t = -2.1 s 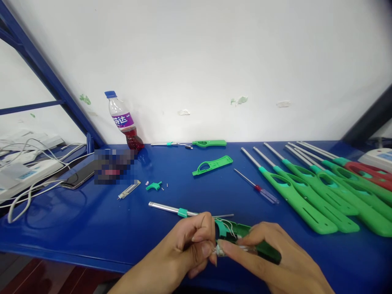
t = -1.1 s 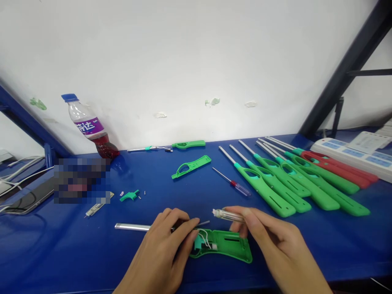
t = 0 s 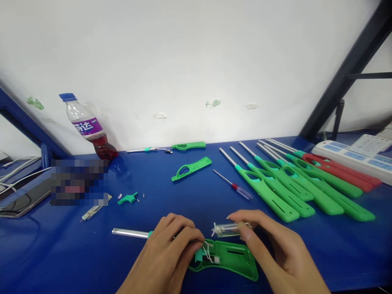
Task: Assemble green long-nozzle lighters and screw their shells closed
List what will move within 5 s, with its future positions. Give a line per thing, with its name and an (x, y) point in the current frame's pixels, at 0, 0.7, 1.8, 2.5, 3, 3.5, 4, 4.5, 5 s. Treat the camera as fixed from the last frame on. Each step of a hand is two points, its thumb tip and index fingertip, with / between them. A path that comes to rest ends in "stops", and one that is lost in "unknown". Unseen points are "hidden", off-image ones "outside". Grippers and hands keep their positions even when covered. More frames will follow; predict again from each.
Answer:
clear plastic gas tank: (232, 229) (223, 252) (225, 244) (223, 234) (234, 232) (235, 235) stops
left hand: (195, 238)/(206, 244) (192, 239)/(208, 239) (196, 244)/(208, 241) (194, 241)/(207, 243) (194, 239)/(206, 243) (195, 239)/(205, 245) (195, 238)/(205, 245) (195, 239)/(204, 246) (194, 241)/(210, 237)
right hand: (239, 227)/(231, 220) (231, 242)/(218, 240) (229, 237)/(219, 236) (231, 234)/(217, 223) (241, 225)/(232, 217) (239, 226)/(230, 223) (239, 228)/(231, 226) stops

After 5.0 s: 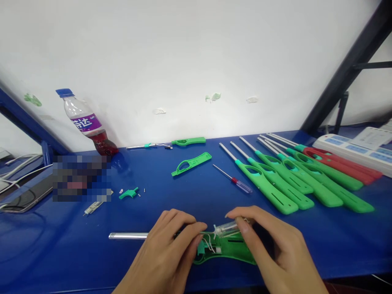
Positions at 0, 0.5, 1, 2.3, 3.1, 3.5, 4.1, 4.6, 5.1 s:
clear plastic gas tank: (232, 227) (227, 233) (229, 233) (221, 230) (220, 236) (221, 235) (221, 234) (224, 240) (228, 233)
left hand: (194, 233)/(209, 229) (201, 240)/(211, 244) (197, 237)/(211, 238) (192, 231)/(204, 233) (192, 233)/(205, 241) (191, 234)/(204, 242) (192, 232)/(205, 240) (198, 231)/(209, 237) (195, 230)/(207, 229)
right hand: (238, 221)/(230, 218) (235, 227)/(226, 224) (237, 228)/(229, 225) (241, 230)/(220, 224) (237, 232)/(219, 228) (237, 235)/(221, 230) (237, 234)/(223, 231) (227, 242)/(225, 235) (231, 234)/(231, 232)

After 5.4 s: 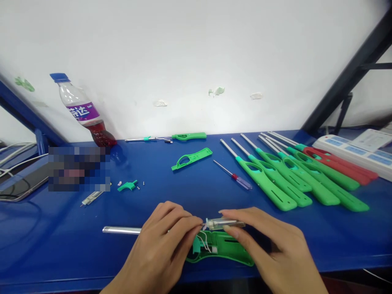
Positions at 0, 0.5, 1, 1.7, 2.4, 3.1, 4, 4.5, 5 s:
green long-nozzle lighter body: (197, 245) (197, 245) (196, 247) (194, 246) (194, 244) (195, 244) (198, 239) (200, 235) (200, 233)
clear plastic gas tank: (225, 223) (222, 227) (219, 227) (217, 223) (220, 225) (223, 234) (221, 233) (218, 228) (220, 226)
left hand: (194, 224)/(205, 228) (192, 230)/(206, 230) (190, 230)/(205, 228) (193, 220)/(203, 225) (183, 221)/(201, 215) (216, 249)/(208, 234) (214, 245)/(206, 234) (203, 236)/(211, 232) (203, 238)/(213, 234)
right hand: (231, 227)/(223, 219) (230, 228)/(221, 222) (234, 228)/(219, 223) (236, 228)/(221, 223) (230, 230)/(222, 225) (235, 234)/(224, 231) (232, 237)/(215, 227) (234, 234)/(218, 229) (235, 232)/(220, 225)

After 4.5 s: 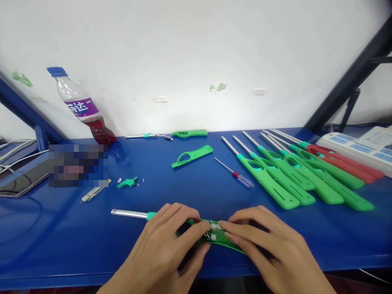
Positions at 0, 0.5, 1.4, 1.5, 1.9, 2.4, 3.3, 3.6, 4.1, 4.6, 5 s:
green long-nozzle lighter body: (200, 233) (201, 231) (198, 225) (198, 225) (199, 227) (198, 227) stops
clear plastic gas tank: (219, 226) (221, 224) (227, 223) (227, 223) (227, 223) (227, 223) (227, 223) hidden hidden hidden hidden
green lighter shell cover: (192, 156) (192, 156) (192, 156) (192, 156) (189, 156) (190, 130) (222, 217) (215, 228) (209, 228) stops
left hand: (204, 234)/(212, 230) (204, 236)/(214, 232) (198, 232)/(210, 225) (198, 232)/(210, 226) (197, 233)/(209, 217) (197, 233)/(208, 206) (172, 217)/(186, 186) (170, 208)/(185, 199) (170, 207)/(187, 199) (176, 212)/(189, 205) (177, 213)/(192, 206)
right hand: (235, 232)/(219, 227) (236, 230)/(221, 223) (236, 206)/(226, 198) (223, 186)/(210, 178) (190, 165)/(187, 157) (201, 142)/(183, 121) (219, 225)/(211, 204) (210, 244)/(200, 218) (204, 242)/(191, 220) (199, 239)/(191, 215) (213, 206)/(215, 222)

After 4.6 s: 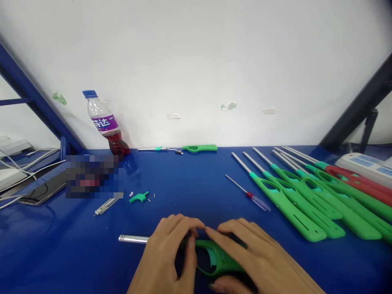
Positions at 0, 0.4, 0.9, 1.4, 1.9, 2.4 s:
green long-nozzle lighter body: (211, 256) (211, 256) (211, 257) (211, 254) (207, 247) (205, 247)
green lighter shell cover: (225, 258) (225, 257) (223, 258) (224, 255) (221, 247) (217, 246)
left hand: (190, 234)/(204, 227) (191, 236)/(207, 229) (192, 238)/(208, 230) (176, 239)/(196, 240) (179, 233)/(201, 234) (193, 240)/(200, 243)
right hand: (214, 270)/(205, 239) (230, 231)/(232, 250) (234, 232)/(229, 250) (228, 228)/(231, 247) (219, 256)/(225, 249) (224, 253)/(222, 241)

